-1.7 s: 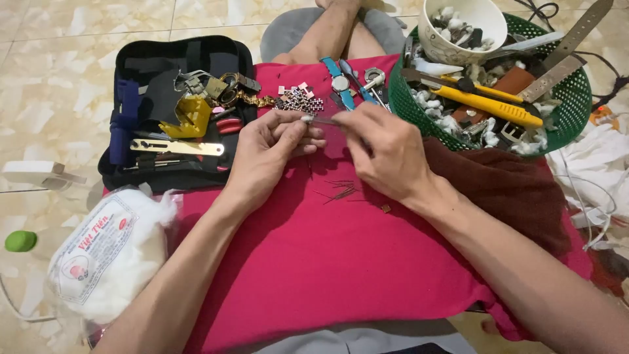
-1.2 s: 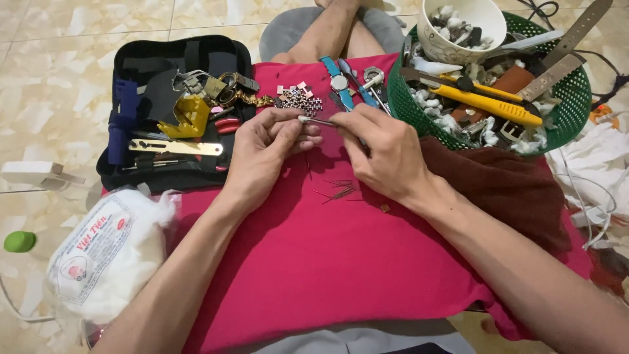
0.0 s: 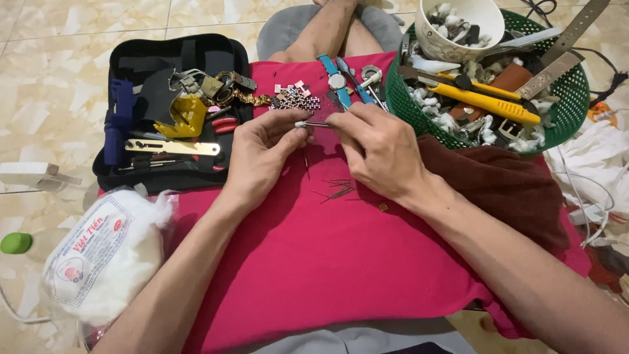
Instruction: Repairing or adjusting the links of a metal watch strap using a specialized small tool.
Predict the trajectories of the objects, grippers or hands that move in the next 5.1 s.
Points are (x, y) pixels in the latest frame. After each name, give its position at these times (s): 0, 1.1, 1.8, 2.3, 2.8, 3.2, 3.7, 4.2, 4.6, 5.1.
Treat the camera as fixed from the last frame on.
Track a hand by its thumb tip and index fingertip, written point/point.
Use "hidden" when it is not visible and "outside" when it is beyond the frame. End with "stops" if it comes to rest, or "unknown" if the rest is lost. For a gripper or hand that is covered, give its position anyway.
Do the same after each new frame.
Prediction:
metal tweezers: (321, 125) (337, 101) (334, 102) (331, 105) (327, 116) (325, 121) (331, 105) (326, 118) (337, 100) (368, 87)
small cotton wad: (300, 124) (316, 95) (314, 95) (314, 99) (306, 113) (304, 118) (313, 99) (309, 114) hidden hidden
small square gold clasp piece: (382, 206) (382, 206) hidden hidden (306, 118) (304, 121) (313, 128) (321, 135) stops
left hand: (304, 132)/(307, 114) (321, 146)/(326, 142) (376, 192)/(371, 189) (311, 131)/(307, 112) (300, 125)/(308, 112) (303, 124)/(308, 113) (325, 143)/(332, 133) (305, 119)/(310, 108) (280, 101)/(284, 93) (232, 104)/(242, 99)
right hand: (340, 121)/(328, 126) (354, 109)/(341, 104) (350, 109)/(338, 102) (352, 110)/(337, 105) (346, 118)/(330, 114) (342, 118)/(329, 120) (351, 109)/(344, 106) (340, 119)/(333, 116) (361, 111)/(339, 100) (380, 119)/(362, 91)

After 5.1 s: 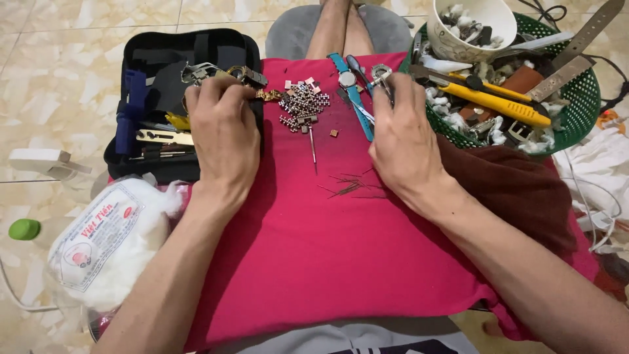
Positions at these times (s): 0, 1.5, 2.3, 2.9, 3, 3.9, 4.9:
rectangular gold watch case: hidden hidden (300, 97) (300, 90) (299, 88) (292, 85) (321, 114)
left hand: (243, 99)/(254, 94) (262, 122)/(273, 108) (309, 107)/(293, 92) (294, 99)/(297, 89) (290, 95)/(296, 83) (283, 80)/(288, 66) (326, 134)/(322, 102)
right hand: (391, 119)/(375, 90) (303, 138)/(300, 94) (324, 122)/(315, 112) (328, 120)/(319, 109) (328, 118)/(318, 108) (325, 121)/(316, 110) (328, 114)/(318, 106)

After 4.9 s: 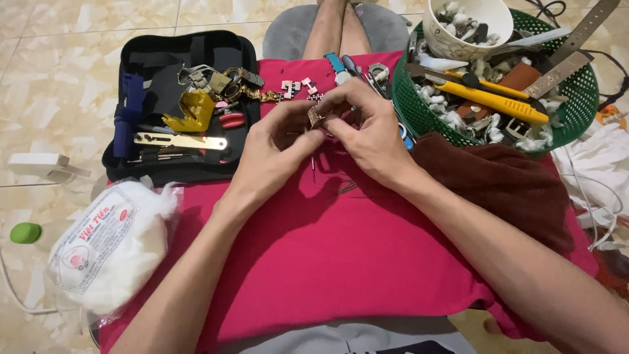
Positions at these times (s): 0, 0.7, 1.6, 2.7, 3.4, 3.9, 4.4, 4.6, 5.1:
rectangular gold watch case: (316, 117) (271, 117) (256, 117) (257, 116) (253, 112) (247, 118) (242, 115) (236, 115) (234, 117)
metal strap link segment: hidden hidden hidden (304, 157) hidden hidden (273, 124) (279, 124) (298, 185)
left hand: (322, 137)/(318, 105) (286, 129)/(268, 96) (272, 128)/(255, 97) (272, 128)/(252, 95) (275, 118)/(246, 92) (252, 116)/(255, 95) (264, 141)/(232, 97) (257, 133)/(225, 96) (246, 119)/(226, 93)
right hand: (323, 117)/(313, 109) (340, 121)/(329, 112) (306, 110)/(305, 112) (310, 159)/(315, 153) (301, 130)/(299, 122) (313, 119)/(309, 114) (280, 131)/(286, 124) (289, 126)/(293, 120) (306, 144)/(297, 137)

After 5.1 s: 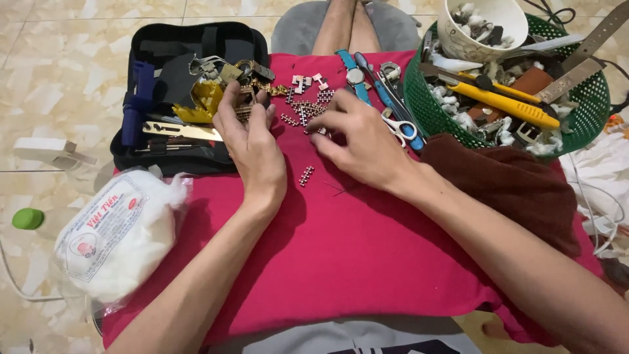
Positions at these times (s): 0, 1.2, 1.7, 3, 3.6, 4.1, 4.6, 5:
rectangular gold watch case: (247, 107) (250, 109) (253, 111) (314, 112) (317, 117) stops
metal strap link segment: (314, 130) (304, 170) stops
metal strap link segment: hidden (308, 107) (314, 109) (339, 115) stops
left hand: (260, 110)/(239, 83) (263, 107)/(243, 82) (271, 110)/(249, 82) (330, 122)/(331, 98) (333, 125)/(330, 102) stops
right hand: (318, 137)/(310, 130) (312, 111)/(307, 104) (319, 116)/(311, 111) (348, 123)/(347, 109) (347, 118)/(340, 104) (351, 119)/(344, 104) (348, 119)/(341, 107) (355, 115)/(343, 105)

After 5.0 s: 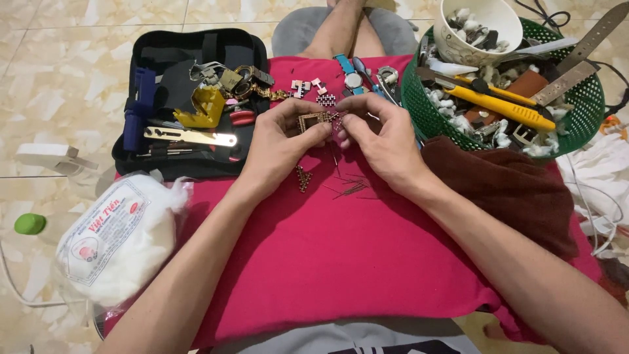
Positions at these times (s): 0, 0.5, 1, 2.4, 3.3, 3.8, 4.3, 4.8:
metal strap link segment: (334, 119) (330, 117) (330, 118) (320, 113) (332, 126) stops
left hand: (328, 129)/(323, 110) (329, 127)/(322, 110) (329, 130)/(326, 114) (315, 123)/(315, 111) (328, 135)/(335, 122) stops
right hand: (349, 119)/(337, 109) (345, 124)/(341, 115) (337, 128)/(334, 119) (335, 108)/(331, 99) (391, 122)/(381, 111) (383, 141)/(376, 118) (384, 119)/(385, 94) (386, 115)/(387, 100)

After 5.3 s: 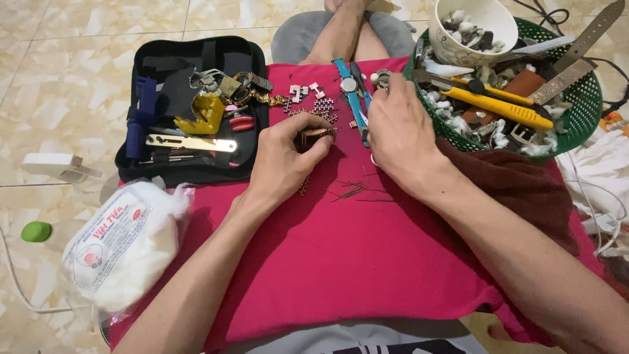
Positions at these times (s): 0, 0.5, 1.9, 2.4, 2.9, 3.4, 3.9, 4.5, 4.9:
rectangular gold watch case: (313, 135) (313, 135) (306, 126) (304, 126) (303, 129) (310, 138) (312, 136) stops
metal strap link segment: (331, 131) (332, 131) (323, 120) (322, 120) (320, 121) (328, 134) (330, 132) stops
small watchmaker's hammer: (381, 85) (370, 75) (344, 114) (309, 86) (345, 103) (341, 125) stops
left hand: (326, 142)/(333, 129) (327, 141)/(334, 128) (321, 130)/(324, 117) (318, 130)/(319, 118) (319, 132)/(320, 120) (327, 143)/(329, 131) (327, 142)/(331, 130) stops
right hand: (389, 114)/(385, 102) (382, 109)/(380, 100) (371, 133)/(357, 125) (338, 94)/(315, 92) (375, 116)/(357, 112) (351, 145)/(351, 143) (338, 176)/(345, 172) (349, 120)/(347, 106) (349, 118)/(347, 113)

